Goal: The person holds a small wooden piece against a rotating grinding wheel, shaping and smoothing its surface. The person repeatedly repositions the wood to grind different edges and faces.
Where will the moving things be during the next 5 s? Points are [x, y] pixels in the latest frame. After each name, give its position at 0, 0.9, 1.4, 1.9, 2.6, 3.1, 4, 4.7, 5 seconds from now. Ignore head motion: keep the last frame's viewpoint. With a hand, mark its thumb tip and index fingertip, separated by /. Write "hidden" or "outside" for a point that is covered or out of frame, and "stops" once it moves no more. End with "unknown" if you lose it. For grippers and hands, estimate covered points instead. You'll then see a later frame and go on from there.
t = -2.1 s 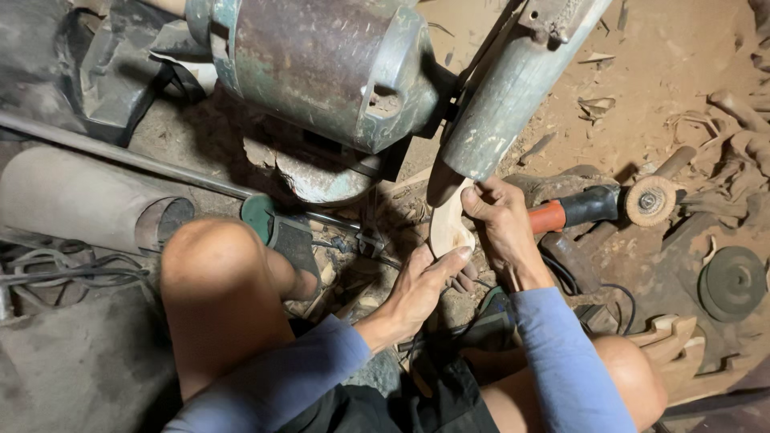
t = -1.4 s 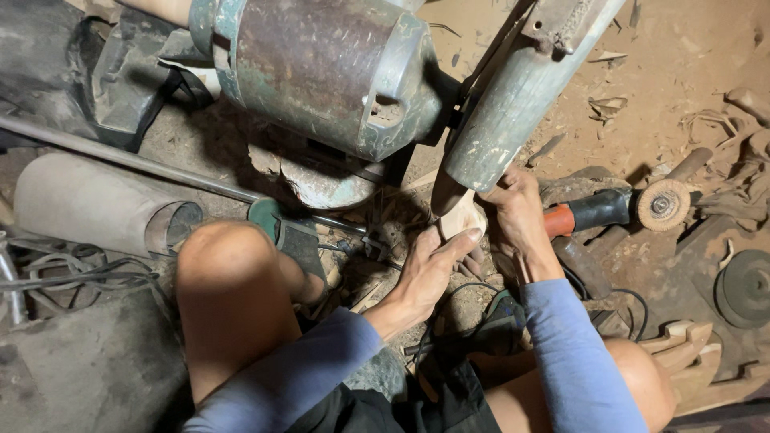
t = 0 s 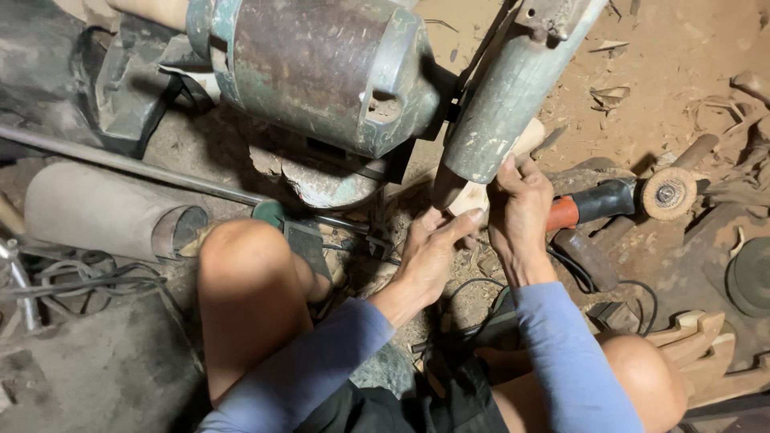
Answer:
curved pale wooden piece: [493, 171] [487, 176] [491, 168] [506, 166] [529, 189] [519, 195] [475, 209] [465, 203] [464, 201]
left hand: [477, 218]/[478, 204] [481, 226]/[493, 230] [482, 215]/[488, 225] [482, 207]/[483, 221] [498, 280]/[471, 222] [476, 251]/[484, 224] [449, 241]/[453, 223] [426, 218]/[440, 210] [424, 217]/[436, 210]
right hand: [508, 148]/[497, 145] [483, 176]/[476, 161] [486, 166]/[482, 148] [513, 168]/[499, 173] [542, 197]/[526, 175] [534, 194]/[522, 175] [492, 195]/[489, 168] [476, 192]/[482, 146] [469, 192]/[490, 140]

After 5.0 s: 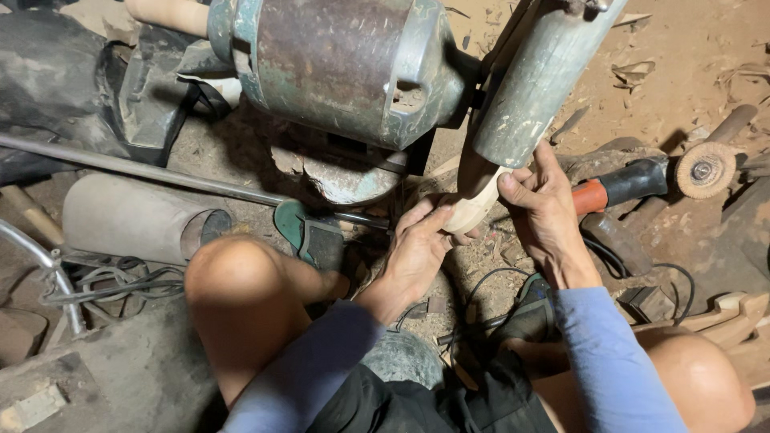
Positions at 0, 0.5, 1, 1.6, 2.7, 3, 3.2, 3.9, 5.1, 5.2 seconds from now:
curved pale wooden piece: [491, 189] [487, 195] [477, 203] [466, 216] [494, 186] [490, 186] [483, 192] [468, 215] [502, 182] [501, 179]
left hand: [450, 207]/[461, 199] [442, 213]/[456, 207] [432, 224]/[447, 216] [423, 239]/[435, 232] [476, 217]/[475, 205] [466, 222]/[467, 209] [459, 228]/[460, 210] [447, 254]/[446, 228] [483, 235]/[475, 209] [479, 228]/[472, 208]
right hand: [497, 178]/[517, 124] [492, 185]/[513, 133] [478, 202]/[495, 153] [469, 222]/[490, 168] [501, 175]/[514, 122] [491, 182]/[511, 130] [483, 193]/[509, 139] [470, 222]/[497, 172] [507, 195]/[514, 147] [505, 192]/[516, 143]

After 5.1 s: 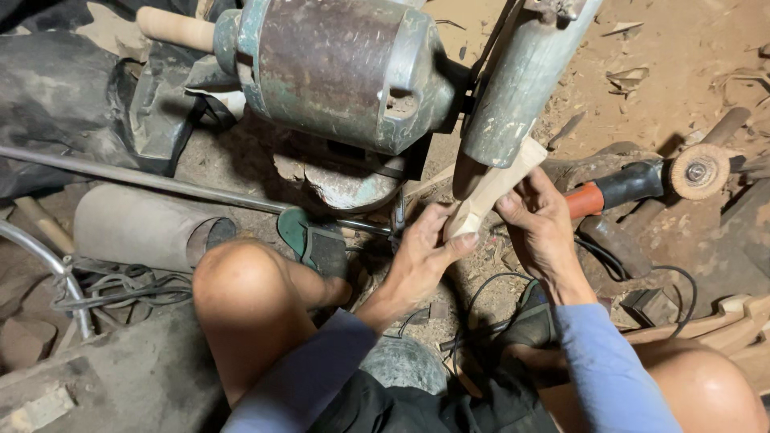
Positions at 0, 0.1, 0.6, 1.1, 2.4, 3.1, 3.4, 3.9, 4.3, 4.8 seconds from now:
curved pale wooden piece: [493, 186] [492, 183] [486, 180] [486, 183] [464, 209] [471, 226] [481, 209] [491, 185] [488, 179] [480, 188]
left hand: [476, 238]/[469, 214] [473, 231]/[466, 212] [462, 220]/[465, 205] [462, 222]/[467, 208] [441, 248]/[451, 243] [463, 286]/[443, 228] [477, 266]/[458, 224] [486, 235]/[487, 212] [490, 220]/[489, 199] [477, 229]/[475, 206]
right hand: [498, 199]/[504, 153] [496, 196]/[506, 149] [490, 187]/[500, 151] [485, 188]/[488, 157] [464, 219]/[468, 187] [498, 228]/[489, 198] [504, 206]/[500, 170] [498, 177]/[496, 145] [496, 172]/[489, 152] [485, 175]/[483, 154]

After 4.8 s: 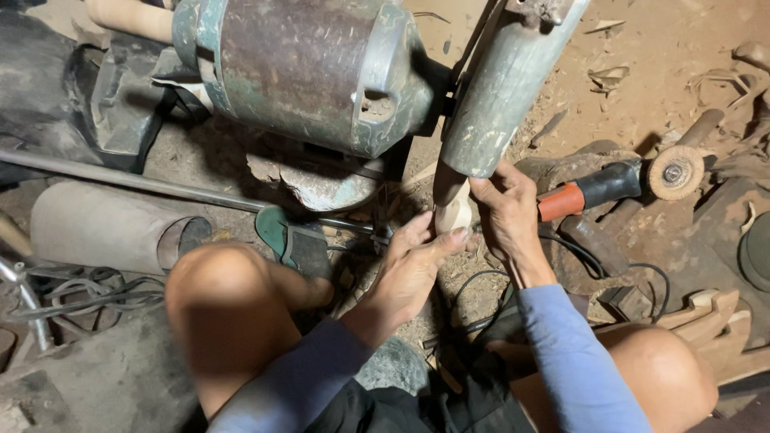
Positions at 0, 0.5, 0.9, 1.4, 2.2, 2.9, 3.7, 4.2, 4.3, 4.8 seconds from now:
curved pale wooden piece: [464, 190] [453, 210] [452, 218] [468, 196] [462, 192] [443, 215] [468, 201] [465, 191] [465, 191] [457, 200]
left hand: [461, 234]/[459, 208] [452, 253]/[452, 230] [439, 278]/[448, 244] [451, 236]/[444, 219] [447, 224]/[443, 225] [428, 249]/[433, 239] [438, 235]/[444, 219] [433, 209]/[439, 193] [434, 209]/[441, 190] [423, 216]/[434, 201]
right hand: [469, 177]/[468, 154] [458, 200]/[454, 180] [458, 223]/[462, 188] [478, 194]/[481, 160] [469, 181]/[476, 155] [448, 210]/[454, 185] [481, 201]/[481, 165] [479, 182]/[476, 144] [476, 180]/[476, 142] [465, 191]/[471, 154]

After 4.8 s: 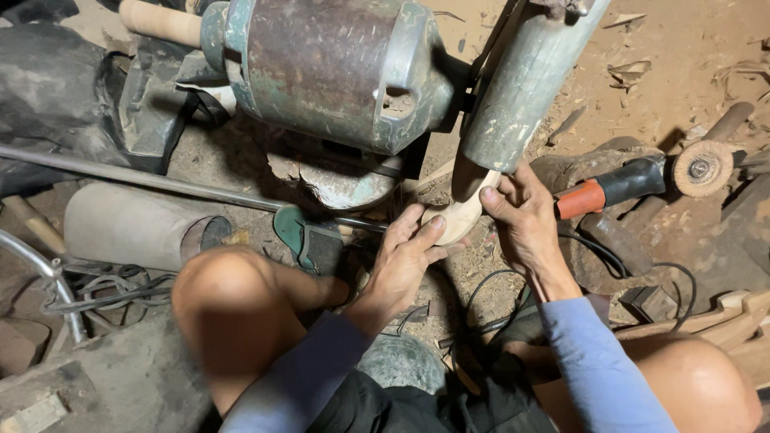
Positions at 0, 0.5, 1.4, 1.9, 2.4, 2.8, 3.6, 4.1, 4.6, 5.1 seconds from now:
curved pale wooden piece: [475, 201] [464, 220] [483, 191] [474, 206] [459, 220] [474, 231] [487, 195] [481, 196] [468, 213] [474, 244]
left hand: [440, 217]/[452, 202] [428, 243]/[443, 233] [468, 225]/[464, 207] [455, 233]/[459, 215] [438, 258]/[441, 236] [453, 280]/[435, 231] [482, 234]/[473, 217] [475, 234]/[477, 214] [453, 262]/[437, 228] [472, 302]/[460, 260]
right hand: [483, 192]/[489, 155] [470, 220]/[476, 187] [495, 178]/[497, 137] [482, 194]/[491, 152] [462, 222]/[478, 170] [497, 235]/[497, 184] [497, 185]/[499, 134] [487, 182]/[494, 141] [465, 220]/[483, 162] [489, 244]/[494, 194]

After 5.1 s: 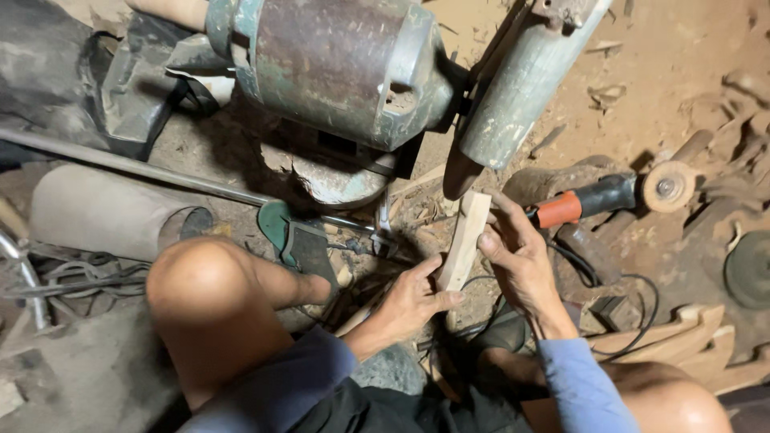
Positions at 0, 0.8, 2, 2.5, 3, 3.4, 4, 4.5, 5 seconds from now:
curved pale wooden piece: [464, 242] [462, 221] [468, 238] [466, 237] [463, 226] [466, 209] [477, 194] [471, 194] [457, 227]
left hand: [460, 299]/[448, 258] [464, 274]/[447, 236] [473, 285]/[457, 253] [474, 287]/[451, 253] [470, 278]/[455, 243] [467, 252]/[453, 214] [479, 235]/[465, 214] [467, 237]/[466, 215] [453, 280]/[443, 242]
right hand: [481, 240]/[486, 194] [478, 204]/[475, 172] [483, 228]/[483, 192] [480, 225]/[478, 194] [481, 209]/[473, 189] [489, 181]/[482, 164] [498, 174]/[492, 149] [483, 176]/[489, 148] [470, 224]/[473, 185]

